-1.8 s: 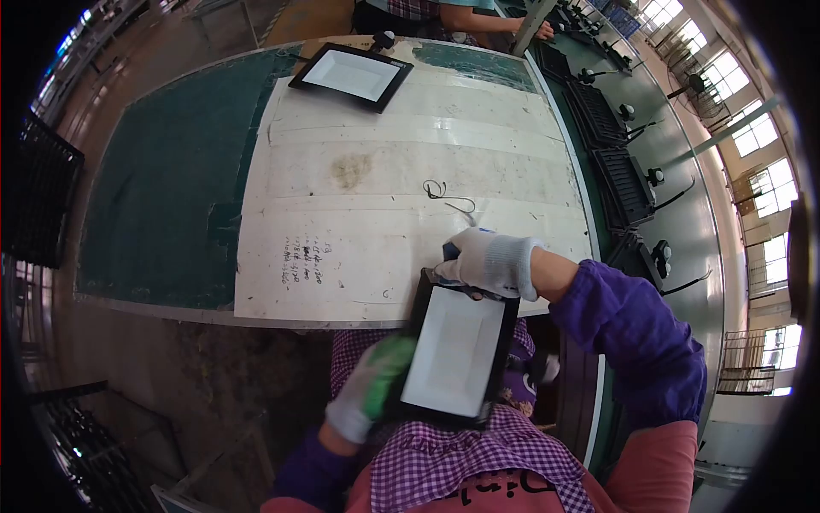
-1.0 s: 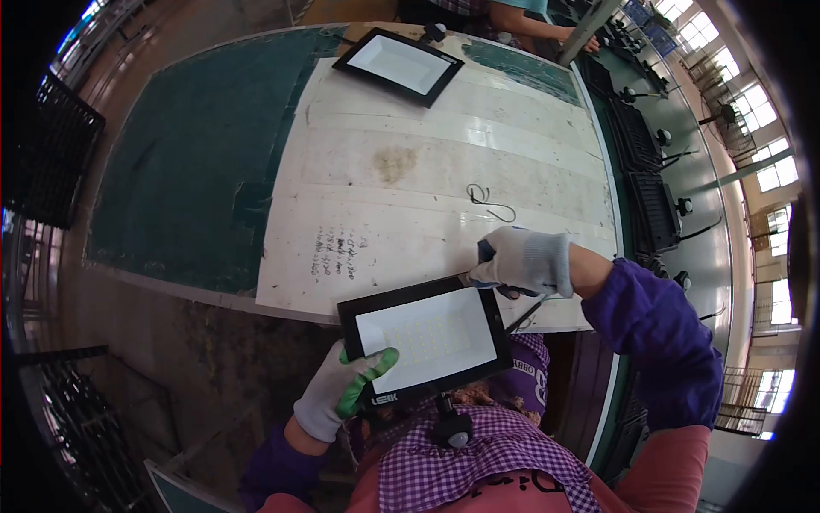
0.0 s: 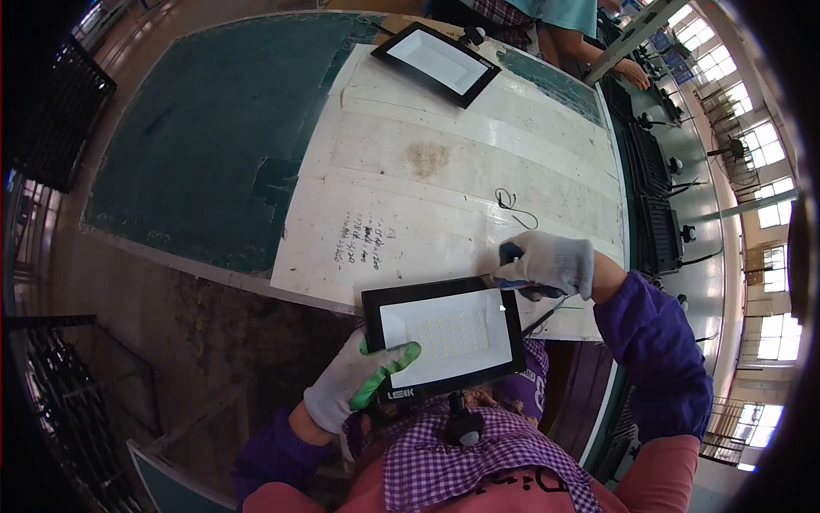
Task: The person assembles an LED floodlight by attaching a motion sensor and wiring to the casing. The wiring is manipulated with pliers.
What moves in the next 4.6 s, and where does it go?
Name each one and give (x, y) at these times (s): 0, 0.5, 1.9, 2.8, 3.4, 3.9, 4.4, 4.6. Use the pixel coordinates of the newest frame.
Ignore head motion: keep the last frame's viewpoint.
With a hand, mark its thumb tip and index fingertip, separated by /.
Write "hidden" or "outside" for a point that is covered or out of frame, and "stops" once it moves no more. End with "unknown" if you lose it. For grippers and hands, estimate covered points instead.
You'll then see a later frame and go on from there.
black LED floodlight with motion sensor: (443, 337) (443, 340) (435, 338) (439, 327) (439, 332) (441, 342) (460, 339) (463, 339)
blue utility knife: (511, 283) (432, 295) (423, 377) (400, 373) (405, 385) (465, 352) (498, 423) (476, 419)
left hand: (409, 347)/(415, 328) (413, 348)/(420, 327) (402, 340)/(428, 341) (407, 351)/(416, 333) (406, 336)/(422, 331) (407, 340)/(425, 331) (407, 326)/(428, 328) (407, 325)/(428, 321)
right hand: (495, 278)/(507, 285) (423, 287)/(444, 299) (431, 396)/(421, 378) (414, 392)/(394, 386) (425, 404)/(404, 397) (450, 372)/(456, 338) (486, 454)/(484, 429) (473, 449)/(464, 431)

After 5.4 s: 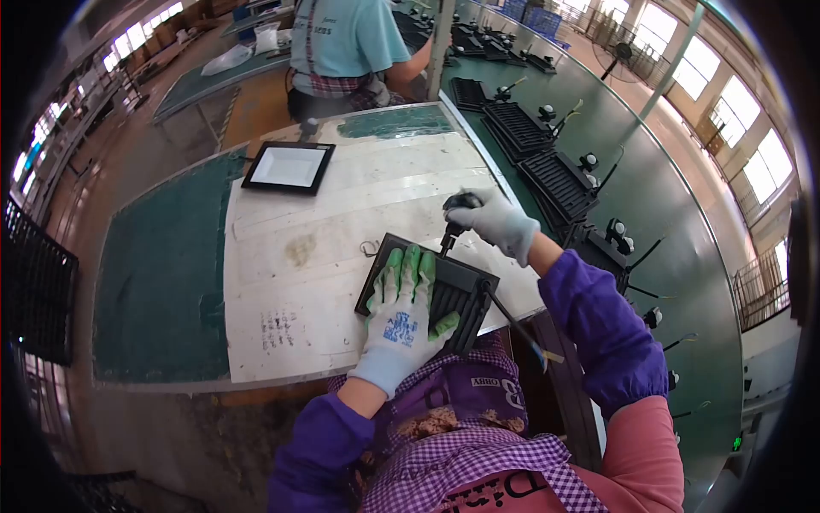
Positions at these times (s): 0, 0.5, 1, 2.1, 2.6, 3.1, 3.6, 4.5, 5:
black LED floodlight with motion sensor: (429, 292) (433, 291) (438, 286) (449, 279) (470, 271) (470, 268) (485, 251) (496, 241) (494, 227)
blue utility knife: (464, 205) (478, 214) (514, 289) (504, 263) (544, 256) (529, 218) (553, 224) (533, 240) (541, 232)
left hand: (450, 319)/(419, 268) (454, 298)/(428, 245) (455, 299)/(432, 247) (491, 248)/(500, 240) (506, 248)/(510, 243) (501, 254)/(509, 236) (508, 270)/(508, 253) (518, 257)/(513, 247) (496, 267)/(499, 253)
right hand: (450, 214)/(450, 214) (473, 221)/(467, 217) (497, 302)/(496, 283) (494, 266)/(488, 263) (537, 261)/(529, 250) (510, 227)/(503, 225) (532, 224)/(525, 234) (514, 233)/(506, 243) (525, 227)/(512, 225)

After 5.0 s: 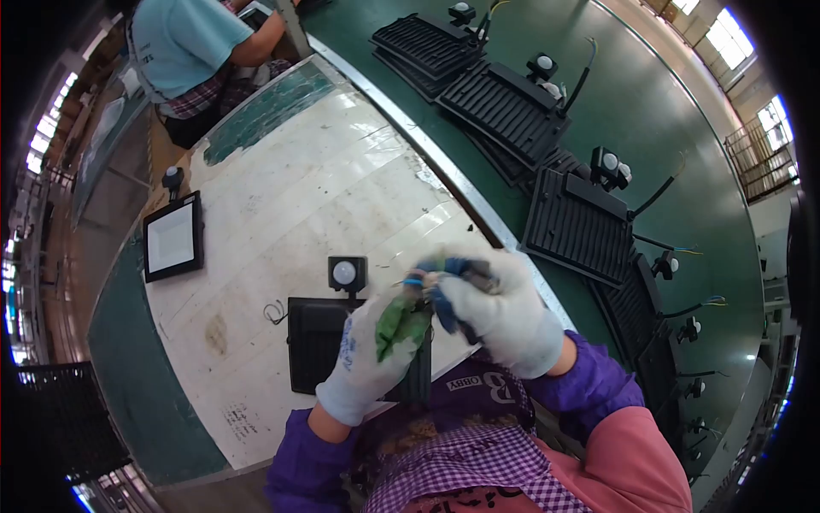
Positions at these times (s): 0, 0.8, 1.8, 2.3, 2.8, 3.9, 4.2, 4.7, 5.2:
black LED floodlight with motion sensor: (359, 348) (469, 347) (647, 280) (586, 199) (580, 199) stops
black LED floodlight with motion sensor: (173, 237) (173, 237) (173, 237) (173, 237) (167, 244) (301, 380) (385, 427) (383, 408) (386, 409)
blue utility knife: (471, 273) (532, 389) (667, 332) (634, 318) (590, 300) (397, 379) (408, 352) (481, 360) (496, 446)
left hand: (417, 326)/(419, 296) (419, 375)/(387, 333) (431, 371)/(419, 340) (279, 283)/(236, 251) (215, 272)/(189, 251) (270, 394)/(235, 364) (340, 469)/(343, 444) (377, 437)/(396, 419) (378, 439)/(400, 417)
right hand: (435, 284)/(419, 268) (518, 381)/(510, 373) (677, 302)/(671, 307) (626, 220)/(619, 250) (579, 294)/(573, 291) (386, 389)/(381, 368) (397, 364)/(395, 343) (475, 358)/(466, 345) (488, 431)/(484, 444)

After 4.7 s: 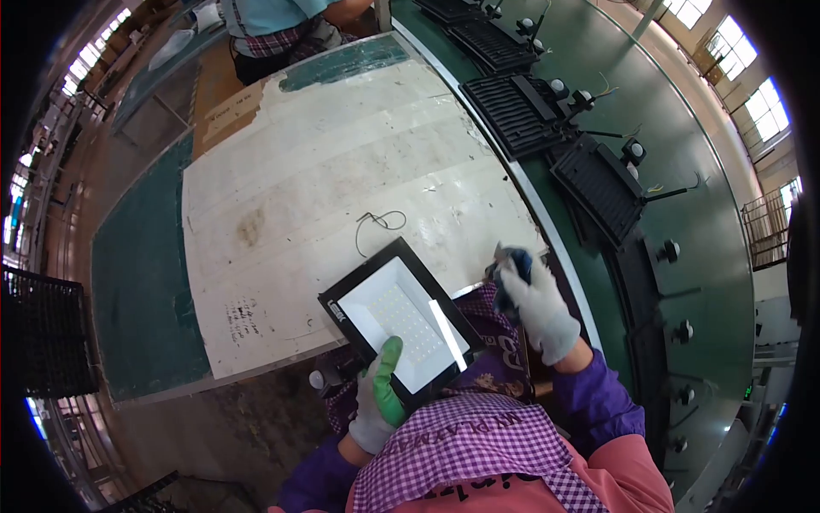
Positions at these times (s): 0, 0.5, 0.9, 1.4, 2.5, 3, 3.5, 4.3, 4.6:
black LED floodlight with motion sensor: (400, 323) (404, 321) (401, 320) (402, 318) (400, 329) (402, 332) (401, 335) (367, 308) (383, 322)
blue utility knife: (506, 273) (506, 373) (503, 362) (466, 322) (381, 266) (340, 289) (339, 291) (459, 319) (475, 318)
left hand: (390, 346)/(410, 336) (393, 342)/(416, 333) (418, 379)/(395, 338) (409, 377)/(401, 339) (391, 371)/(399, 338) (391, 354)/(397, 331) (403, 371)/(396, 330) (388, 380)/(402, 355) (355, 385)/(399, 363)
right hand: (502, 267)/(494, 260) (501, 353)/(494, 373) (498, 344)/(495, 360) (454, 301)/(458, 315) (366, 263)/(381, 262) (326, 290)/(348, 285) (324, 294)/(343, 291) (446, 326)/(444, 321) (452, 326)/(450, 306)

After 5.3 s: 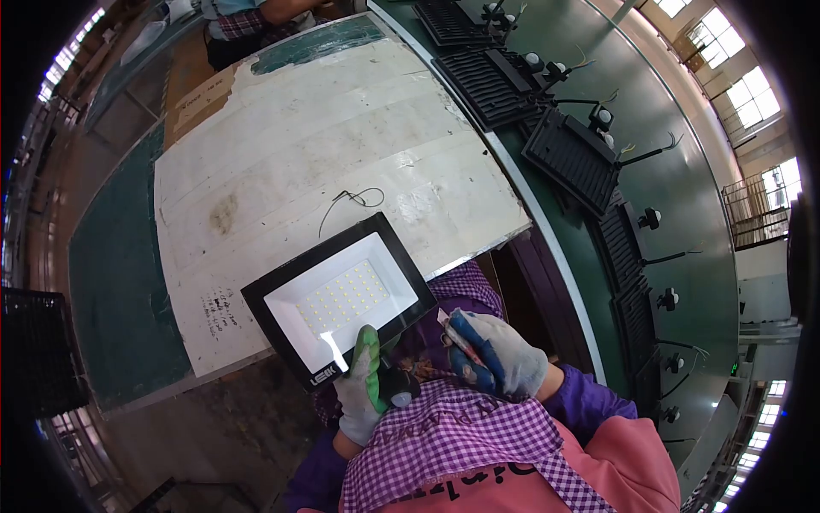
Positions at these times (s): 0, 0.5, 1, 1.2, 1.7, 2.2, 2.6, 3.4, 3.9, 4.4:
black LED floodlight with motion sensor: (340, 300) (339, 304) (345, 307) (350, 308) (346, 299) (341, 287) (341, 283) (317, 281) (303, 277) (311, 273)
blue utility knife: (463, 341) (455, 335) (442, 315) (428, 292) (423, 234) (450, 286) (448, 287) (350, 318) (293, 322) (274, 305)
left hand: (377, 362)/(360, 328) (387, 372)/(360, 333) (363, 357)/(369, 332) (375, 357)/(379, 333) (364, 344)/(368, 318) (361, 344)/(352, 312) (345, 325)/(354, 313) (336, 332)/(351, 315) (346, 357)/(346, 332) (343, 340)/(357, 328)
right hand: (453, 368)/(448, 344) (443, 311)/(439, 330) (430, 288)/(436, 312) (412, 261)/(418, 287) (411, 220)/(412, 231) (450, 307)/(436, 283) (468, 311)/(449, 304) (363, 334)/(350, 319) (306, 334)/(296, 323) (284, 329)/(260, 309)

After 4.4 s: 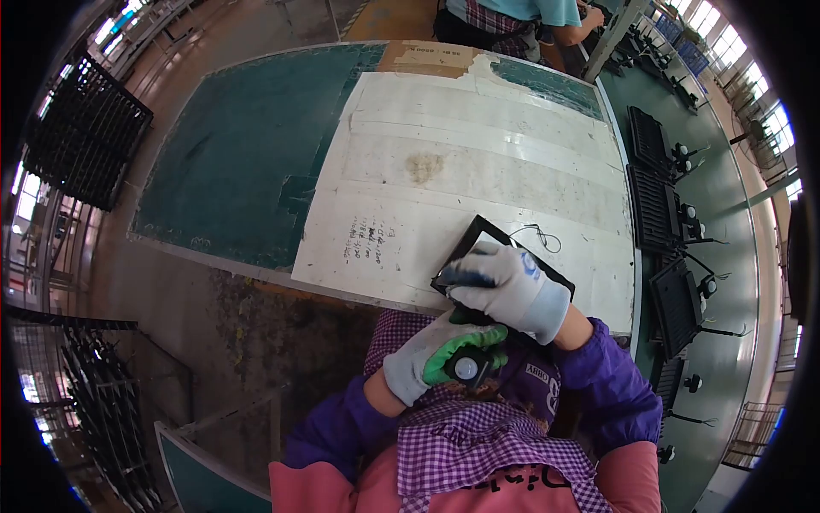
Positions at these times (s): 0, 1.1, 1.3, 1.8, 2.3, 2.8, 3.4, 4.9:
black LED floodlight with motion sensor: (500, 272) (520, 270) (524, 281) (529, 285) (550, 296) (561, 267) (538, 277) (559, 274)
blue utility knife: (464, 277) (486, 254) (534, 205) (487, 255) (562, 267) (558, 260) (609, 204) (632, 303)
left hand: (494, 338)/(501, 335) (513, 346)/(521, 318) (527, 340)/(528, 322) (536, 341)/(535, 324) (549, 341)/(541, 306) (561, 312)/(545, 296) (551, 286)/(528, 266) (591, 267)/(600, 245)
right hand: (456, 301)/(447, 271) (471, 263)/(473, 254) (513, 219)/(507, 206) (495, 275)/(488, 266) (560, 312)/(556, 296) (548, 295)/(541, 263) (588, 210)/(577, 206) (627, 302)/(623, 290)

